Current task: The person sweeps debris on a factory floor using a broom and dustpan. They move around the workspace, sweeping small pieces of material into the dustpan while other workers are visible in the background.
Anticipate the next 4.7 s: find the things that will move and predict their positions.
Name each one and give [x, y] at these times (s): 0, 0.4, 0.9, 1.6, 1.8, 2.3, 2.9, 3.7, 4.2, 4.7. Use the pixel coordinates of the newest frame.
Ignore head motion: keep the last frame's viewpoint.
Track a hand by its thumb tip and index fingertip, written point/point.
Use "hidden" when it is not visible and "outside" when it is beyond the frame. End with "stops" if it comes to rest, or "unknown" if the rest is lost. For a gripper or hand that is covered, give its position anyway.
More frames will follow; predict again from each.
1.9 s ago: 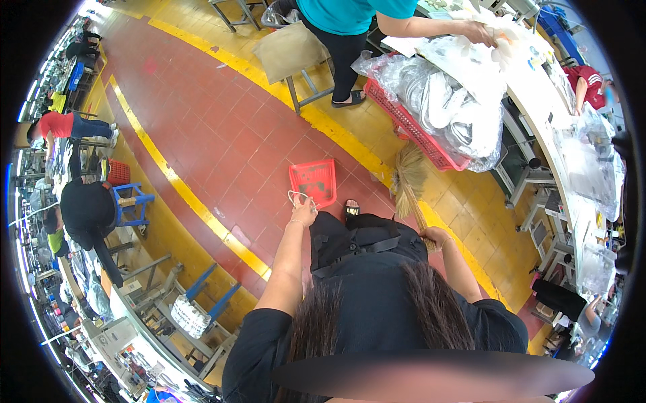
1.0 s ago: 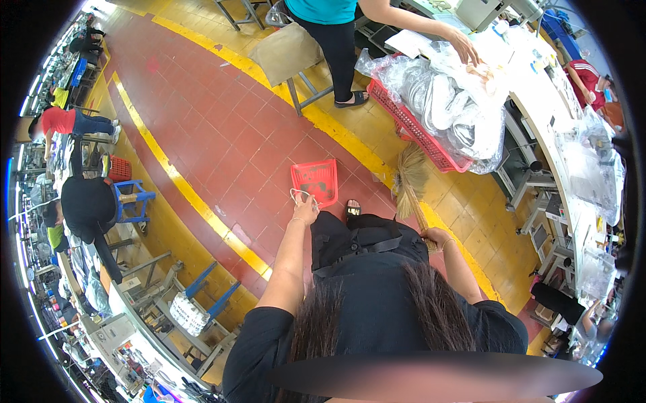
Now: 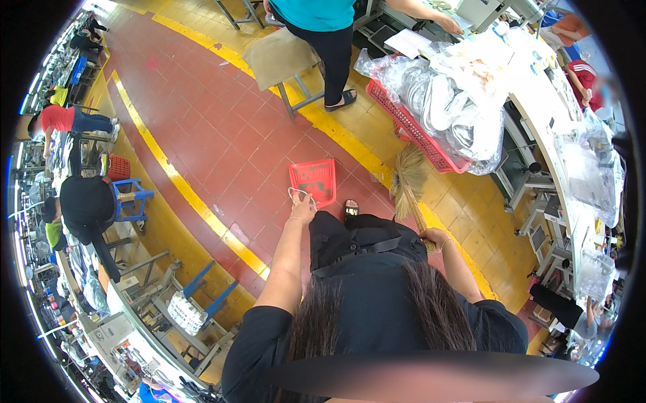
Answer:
red long-handled dustpan: [313, 182] [313, 182] [312, 183] [313, 183] [313, 184] [313, 183] [313, 182] [316, 176] [258, 156] [221, 163]
straw broom: [410, 188] [409, 189] [409, 188] [409, 188] [410, 188] [409, 189] [418, 192] [430, 211] [338, 145] [300, 80]
right hand: [417, 238]/[420, 238] [417, 237]/[420, 238] [417, 236]/[420, 238] [419, 236]/[422, 237] [419, 236]/[422, 237] [419, 236]/[422, 237] [435, 245]/[437, 247] [420, 231]/[422, 233] [311, 176]/[312, 176] [318, 138]/[321, 137]

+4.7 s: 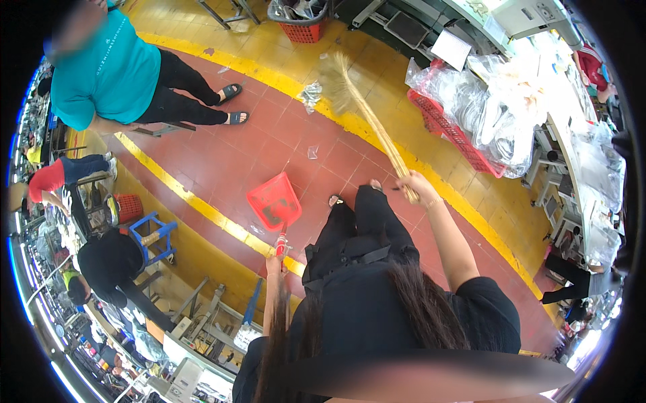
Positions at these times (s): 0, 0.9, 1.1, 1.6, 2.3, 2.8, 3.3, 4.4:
red long-handled dustpan: [275, 204] [267, 153] [269, 144] [263, 134] [296, 182] [311, 192] [286, 140] [190, 69]
straw broom: [364, 111] [359, 47] [343, 45] [343, 32] [304, 65] [304, 88] [227, 29] [222, 16]
left hand: [282, 252]/[281, 256] [278, 223]/[281, 225] [274, 210]/[276, 213] [282, 203]/[284, 206] [319, 239]/[322, 242] [344, 237]/[347, 238] [347, 175]/[350, 177] [181, 103]/[182, 107]
right hand: [398, 181]/[398, 176] [368, 93]/[374, 88] [383, 87]/[386, 83] [370, 70]/[371, 69] [383, 89]/[378, 84] [361, 58]/[358, 60] outside/[264, 4] outside/[283, 1]

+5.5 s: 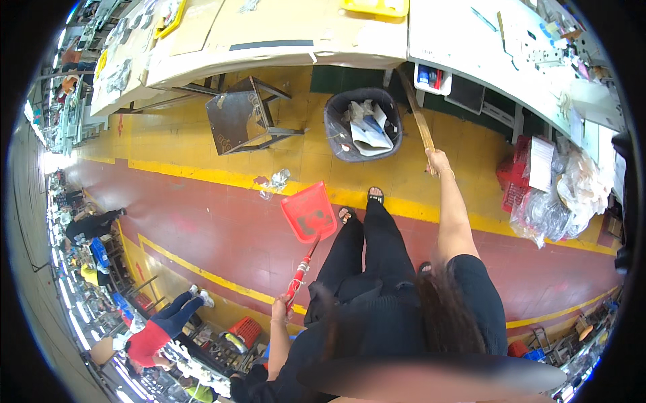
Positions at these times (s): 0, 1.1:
red long-handled dustpan: [309, 215] [265, 217]
straw broom: [416, 109] [386, 220]
left hand: [287, 294]/[288, 297] [241, 274]/[241, 275]
right hand: [427, 152]/[430, 156] [405, 276]/[402, 283]

